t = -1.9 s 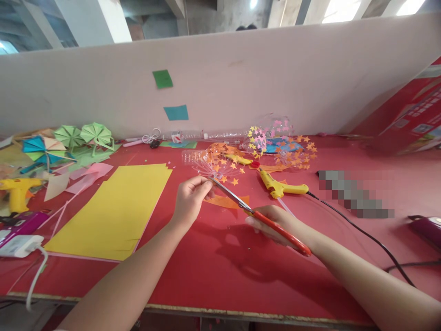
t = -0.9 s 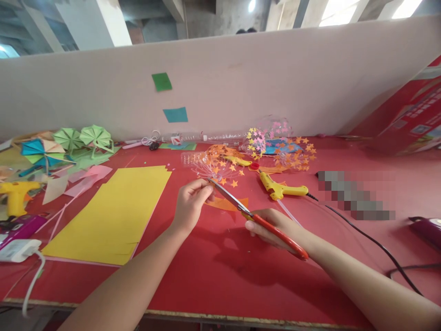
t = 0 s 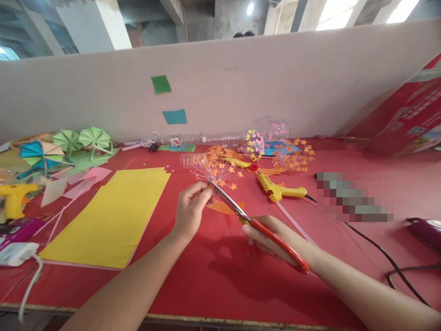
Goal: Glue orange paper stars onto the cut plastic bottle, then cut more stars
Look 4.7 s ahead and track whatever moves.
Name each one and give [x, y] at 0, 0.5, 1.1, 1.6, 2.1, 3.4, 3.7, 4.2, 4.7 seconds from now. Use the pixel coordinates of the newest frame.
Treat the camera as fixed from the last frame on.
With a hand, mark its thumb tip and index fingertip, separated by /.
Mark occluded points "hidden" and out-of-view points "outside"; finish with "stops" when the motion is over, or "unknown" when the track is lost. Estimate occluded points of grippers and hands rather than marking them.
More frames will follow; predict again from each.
red and yellow scissors: [249, 221] [249, 220] [256, 189] [244, 193] [247, 193] [276, 180] [274, 186] [263, 194] [254, 207]
orange paper strip: [223, 208] [223, 208] [223, 208] [223, 208] [231, 207] [243, 200] [241, 202] [225, 204] [184, 197]
small orange paper star: [210, 185] [211, 185] hidden hidden [235, 232] stops
left hand: [210, 189]/[214, 200] [209, 189]/[212, 200] [229, 223]/[219, 231] [237, 226]/[229, 233] [215, 206]/[220, 205] [224, 199]/[221, 203] [237, 220]/[241, 225] [248, 224]/[243, 228] [208, 187]/[213, 203]
right hand: [236, 231]/[256, 245] [235, 231]/[260, 242] [257, 202]/[268, 203] [250, 204]/[252, 202] [250, 205]/[257, 204] [261, 192]/[267, 192] [254, 200]/[261, 198] [246, 207]/[257, 205] [242, 218]/[252, 220]

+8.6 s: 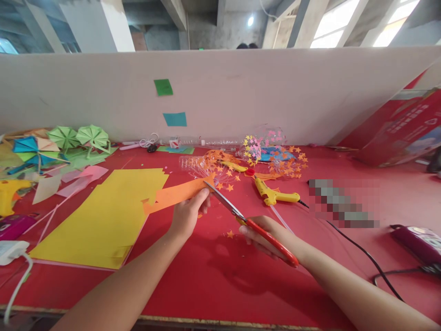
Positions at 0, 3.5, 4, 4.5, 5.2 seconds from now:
orange paper strip: [176, 195] hidden [172, 171] [182, 161] [184, 160]
right hand: [234, 232]/[251, 244] [226, 230]/[247, 248] [227, 229]/[250, 246] [227, 235]/[248, 251] [229, 242]/[250, 252]

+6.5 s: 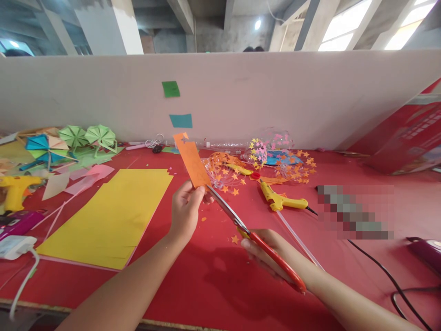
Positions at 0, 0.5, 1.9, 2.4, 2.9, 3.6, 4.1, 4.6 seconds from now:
orange paper strip: [192, 161] [189, 166] [180, 193] [181, 187] [203, 158] [209, 159] stops
left hand: [203, 186]/[206, 190] [203, 188]/[206, 193] [214, 195]/[215, 199] [212, 193]/[215, 200] [202, 185]/[205, 191] stops

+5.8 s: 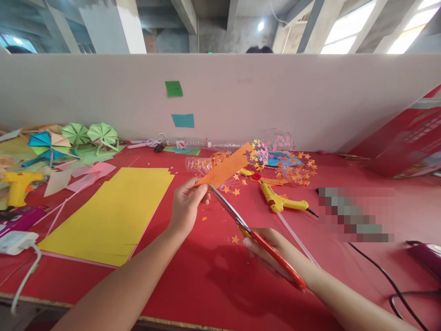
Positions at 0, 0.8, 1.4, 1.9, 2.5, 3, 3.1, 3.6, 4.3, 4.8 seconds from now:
orange paper strip: [227, 167] [222, 163] [214, 161] [209, 163] [215, 162] [238, 189] [239, 188] [238, 195] [237, 198] [237, 198]
left hand: [206, 185]/[207, 193] [206, 187]/[206, 197] [212, 192]/[211, 204] [213, 192]/[214, 202] [210, 191]/[211, 203] [204, 184]/[205, 196] [207, 185]/[208, 197] [207, 188]/[208, 201] stops

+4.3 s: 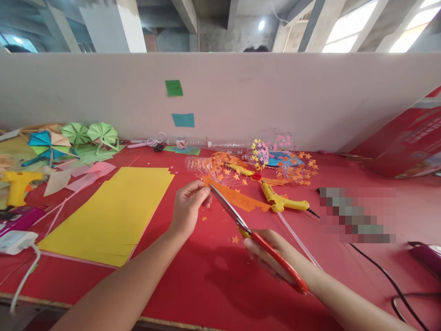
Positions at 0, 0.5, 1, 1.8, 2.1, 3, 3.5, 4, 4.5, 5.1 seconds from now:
orange paper strip: [238, 198] [237, 199] [229, 200] [234, 179] [235, 178] [237, 180] [234, 201] [222, 197] [220, 201] [220, 202]
left hand: [208, 189]/[208, 200] [207, 189]/[208, 200] [203, 185]/[203, 192] [213, 192]/[216, 194] [213, 192]/[216, 195] [210, 190]/[212, 196] [210, 186]/[211, 194] [208, 187]/[209, 197] stops
right hand: [234, 240]/[256, 259] [234, 243]/[259, 260] [234, 240]/[259, 257] [244, 242]/[256, 264] [242, 240]/[255, 262] [235, 241]/[261, 257] [236, 236]/[260, 252] [236, 246]/[261, 258] [241, 241]/[260, 261] [242, 237]/[257, 260]

